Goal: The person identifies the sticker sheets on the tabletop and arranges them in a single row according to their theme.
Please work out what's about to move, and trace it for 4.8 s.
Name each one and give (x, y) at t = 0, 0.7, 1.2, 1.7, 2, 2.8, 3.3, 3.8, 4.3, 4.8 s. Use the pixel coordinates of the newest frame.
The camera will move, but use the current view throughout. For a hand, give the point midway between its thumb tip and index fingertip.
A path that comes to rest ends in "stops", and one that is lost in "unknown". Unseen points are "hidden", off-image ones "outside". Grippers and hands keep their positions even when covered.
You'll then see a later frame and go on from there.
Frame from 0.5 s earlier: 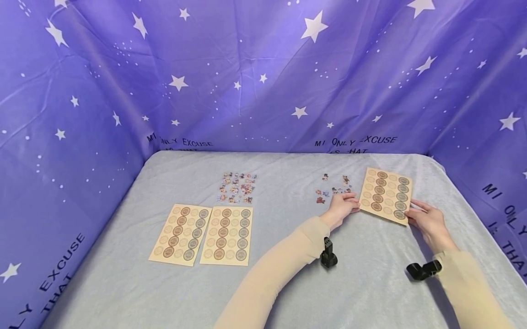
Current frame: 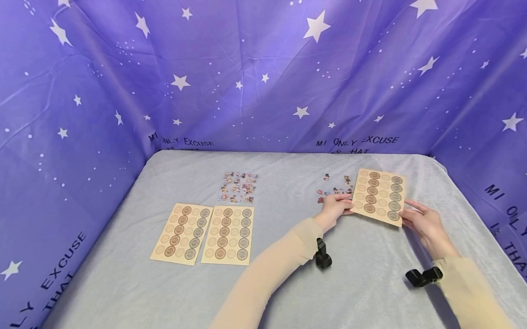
tan sheet of round stickers: (378, 197) (369, 199) (359, 200) (348, 200) (341, 199) (323, 202) (312, 207) (303, 214) (293, 221) (286, 228)
left hand: (359, 201) (350, 203) (340, 204) (329, 205) (322, 206) (303, 210) (291, 216) (282, 223) (274, 231) (267, 238)

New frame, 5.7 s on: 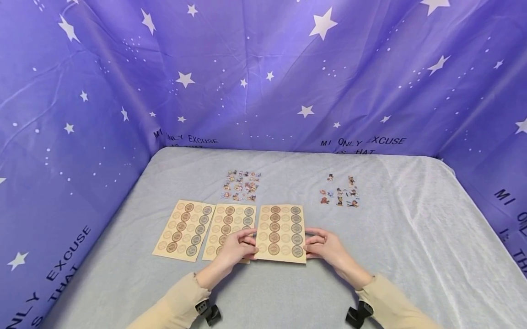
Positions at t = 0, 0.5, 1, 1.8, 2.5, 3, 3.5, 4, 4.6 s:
left hand: (261, 242) (260, 244) (259, 244) (245, 226) (235, 206) (230, 196) (224, 187) (224, 183) (226, 183)
right hand: (308, 241) (305, 243) (308, 243) (301, 231) (287, 213) (279, 200) (271, 191) (267, 187) (264, 186)

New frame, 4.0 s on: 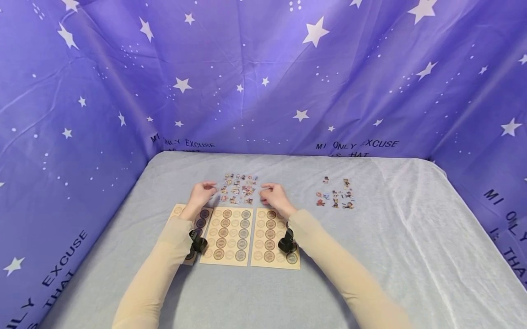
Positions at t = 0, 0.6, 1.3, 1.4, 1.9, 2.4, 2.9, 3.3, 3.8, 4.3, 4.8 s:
clear sheet full of cartoon stickers: (239, 189) (239, 189) (238, 189) (238, 189) (237, 189) (241, 188) (244, 189) (249, 190) (258, 194) (268, 199) (281, 207)
right hand: (264, 189) (261, 189) (260, 191) (260, 191) (258, 192) (260, 193) (267, 196) (272, 199) (281, 204) (292, 210) (309, 217)

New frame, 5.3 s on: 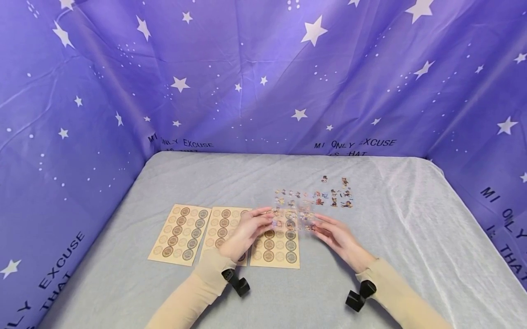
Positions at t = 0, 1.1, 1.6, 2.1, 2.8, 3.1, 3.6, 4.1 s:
clear sheet full of cartoon stickers: (293, 212) (319, 221) (325, 226) (326, 230) (326, 233) (327, 235) stops
left hand: (275, 215) (300, 224) (307, 229) (308, 234) stops
right hand: (320, 221) (348, 230) (356, 233) (355, 236) (356, 239) (356, 240) (357, 242) (363, 239)

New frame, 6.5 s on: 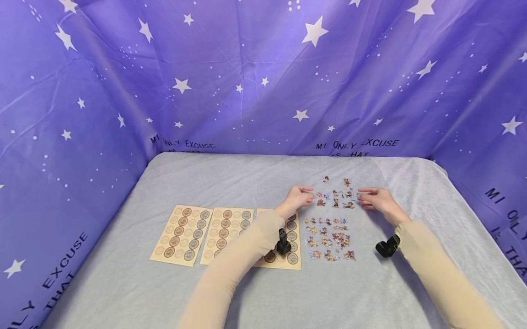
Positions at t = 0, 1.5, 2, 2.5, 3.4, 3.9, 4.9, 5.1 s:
clear sheet with sparse cartoon stickers: (336, 194) (336, 194) (336, 195) (336, 197) (337, 201) (342, 206) (360, 217) (364, 219)
left hand: (319, 193) (321, 192) (321, 193) (321, 194) (322, 197) (326, 201) (342, 213) (346, 216)
right hand: (362, 194) (361, 193) (360, 193) (360, 195) (363, 198) (370, 203) (390, 215) (395, 217)

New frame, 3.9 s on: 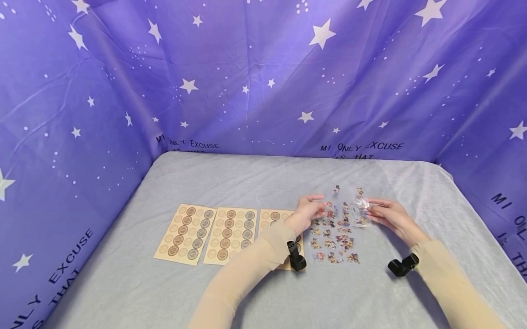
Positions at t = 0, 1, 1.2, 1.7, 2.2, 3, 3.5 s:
clear sheet with sparse cartoon stickers: (347, 207) (364, 219) (369, 221) (378, 227) (387, 234) (389, 241) (389, 243)
left hand: (330, 203) (347, 215) (350, 218) (360, 226) (367, 233) (371, 238) (371, 240)
right hand: (375, 205) (395, 218) (400, 220) (411, 226) (418, 233) (421, 239) (421, 241)

